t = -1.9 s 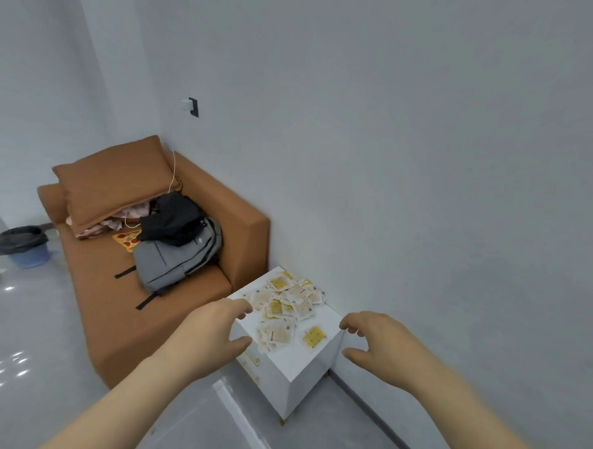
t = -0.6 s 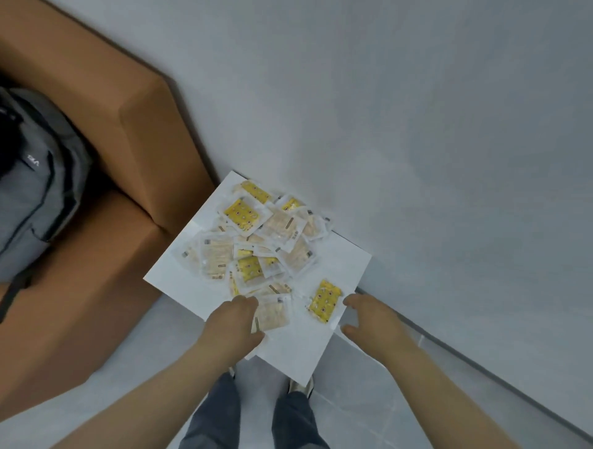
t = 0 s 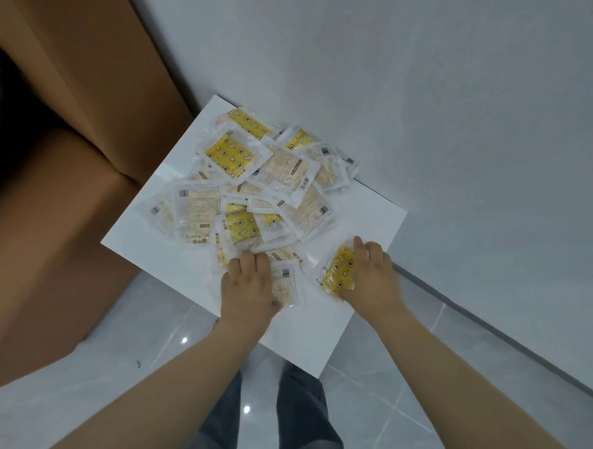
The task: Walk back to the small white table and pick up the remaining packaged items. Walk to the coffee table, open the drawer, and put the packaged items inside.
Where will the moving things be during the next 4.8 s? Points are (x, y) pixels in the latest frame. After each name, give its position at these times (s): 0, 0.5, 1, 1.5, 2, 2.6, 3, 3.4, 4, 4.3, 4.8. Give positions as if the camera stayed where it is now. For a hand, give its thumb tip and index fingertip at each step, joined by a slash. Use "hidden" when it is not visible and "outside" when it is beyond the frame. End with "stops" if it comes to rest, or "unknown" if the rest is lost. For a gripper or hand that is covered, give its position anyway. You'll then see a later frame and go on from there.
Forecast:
bunch of white and beige packets: (278, 282) (272, 288) (194, 281) (174, 287) (162, 293) (163, 297) (174, 289) hidden hidden hidden hidden
small bunch of yellow patterned packets: (339, 269) (325, 288) (289, 278) (248, 316) (241, 316) (264, 317) (326, 295) hidden hidden hidden hidden
left hand: (273, 324)/(259, 279) (267, 302)/(255, 300) (194, 298)/(182, 308) (170, 303)/(160, 311) (162, 307)/(146, 313) (162, 314)/(151, 315) (182, 299)/(159, 279) unknown
right hand: (335, 290)/(358, 237) (329, 289)/(339, 273) (289, 279)/(299, 278) (250, 304)/(264, 281) (241, 296)/(262, 284) (270, 303)/(280, 304) (334, 279)/(343, 273) unknown

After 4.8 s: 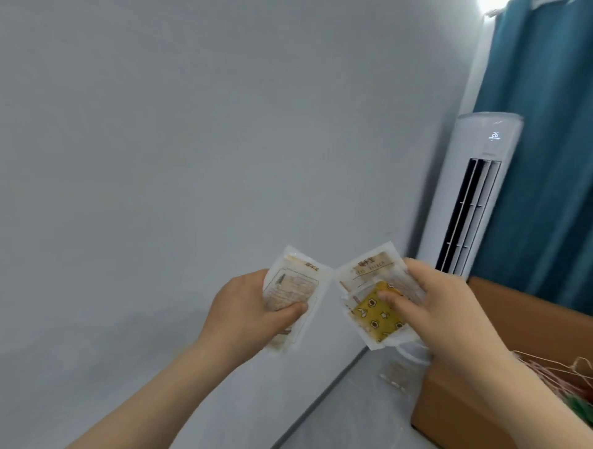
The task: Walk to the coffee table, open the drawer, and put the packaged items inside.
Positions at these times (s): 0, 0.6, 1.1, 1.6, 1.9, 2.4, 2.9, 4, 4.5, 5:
bunch of white and beige packets: (292, 295) (591, 330) outside outside outside outside outside outside hidden hidden
small bunch of yellow patterned packets: (377, 300) outside outside outside outside outside outside hidden hidden hidden
left hand: (304, 304)/(299, 290) outside outside outside outside outside outside outside unknown
right hand: (379, 293)/(385, 285) outside outside outside outside outside outside unknown

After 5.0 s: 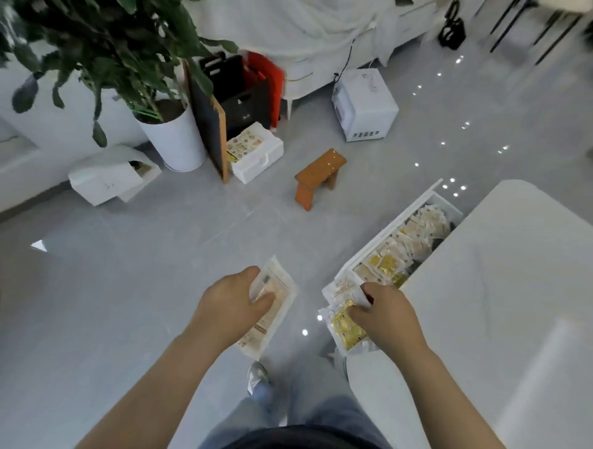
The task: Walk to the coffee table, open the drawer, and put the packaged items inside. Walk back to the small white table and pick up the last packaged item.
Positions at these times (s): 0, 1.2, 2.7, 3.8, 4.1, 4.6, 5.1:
bunch of white and beige packets: (270, 304) (349, 180) (385, 218) (405, 250) (414, 255) stops
small bunch of yellow patterned packets: (347, 319) (375, 231) (383, 263) (382, 258) stops
left hand: (272, 288)/(262, 283) (368, 151)/(364, 147) (411, 213)/(409, 212) (421, 236)/(418, 234) (421, 232)/(424, 233) (430, 213)/(435, 217) (490, 180)/(503, 193)
right hand: (356, 307)/(368, 310) (389, 204)/(392, 211) (400, 255)/(401, 255) (395, 261)/(395, 263) (394, 257)/(396, 260) (416, 245)/(420, 249) (469, 218)/(481, 227)

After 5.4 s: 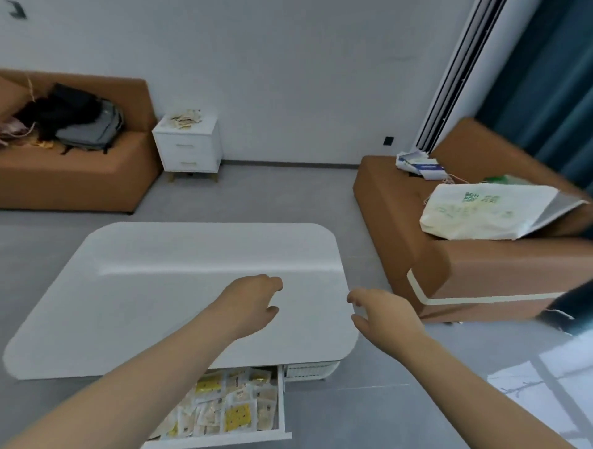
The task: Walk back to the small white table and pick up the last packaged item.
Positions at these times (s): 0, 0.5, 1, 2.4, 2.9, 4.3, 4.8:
left hand: (280, 299)/(284, 279) (498, 228)/(495, 215) (521, 122)/(524, 111) (396, 50)/(395, 44) (360, 43)/(357, 39) (226, 38)/(222, 35) (193, 45)/(190, 43)
right hand: (353, 309)/(345, 292) outside outside/(591, 108) (420, 49)/(412, 45) (379, 41)/(374, 37) (245, 35)/(241, 34) (213, 45)/(210, 45)

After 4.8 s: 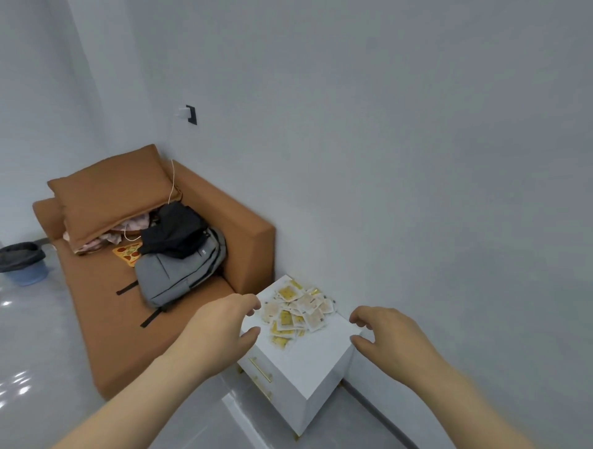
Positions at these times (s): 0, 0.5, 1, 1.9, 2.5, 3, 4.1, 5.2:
large bunch of yellow and white packets: (282, 317) (282, 317) (282, 317) (281, 316) (280, 321) (281, 321) (268, 318) (268, 314)
left hand: (261, 324)/(265, 307) (271, 259)/(274, 253) (284, 258)/(285, 252) (279, 313)/(267, 298) (281, 316)/(268, 302) (284, 315)/(268, 302) (269, 309)/(265, 306) (269, 305)/(266, 302)
right hand: (351, 331)/(345, 313) (326, 272)/(327, 266) (322, 271)/(326, 266) (303, 304)/(310, 301) (305, 312)/(311, 310) (309, 310)/(319, 306) (294, 314)/(305, 296) (294, 303)/(297, 299)

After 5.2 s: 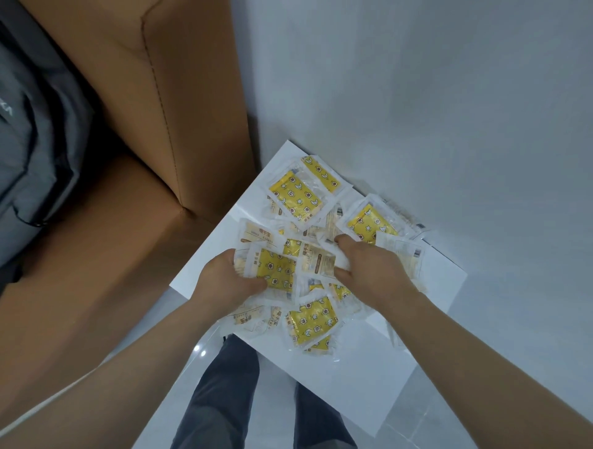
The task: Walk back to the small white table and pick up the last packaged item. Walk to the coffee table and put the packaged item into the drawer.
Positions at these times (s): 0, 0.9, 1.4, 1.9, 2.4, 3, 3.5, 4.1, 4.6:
large bunch of yellow and white packets: (268, 275) (280, 310) hidden hidden hidden hidden hidden hidden hidden
bunch of yellow patterned packets: (372, 233) (430, 283) hidden hidden hidden hidden hidden hidden hidden
left hand: (269, 279)/(257, 261) (280, 322)/(263, 284) unknown
right hand: (334, 261)/(335, 239) (442, 327)/(426, 300) unknown

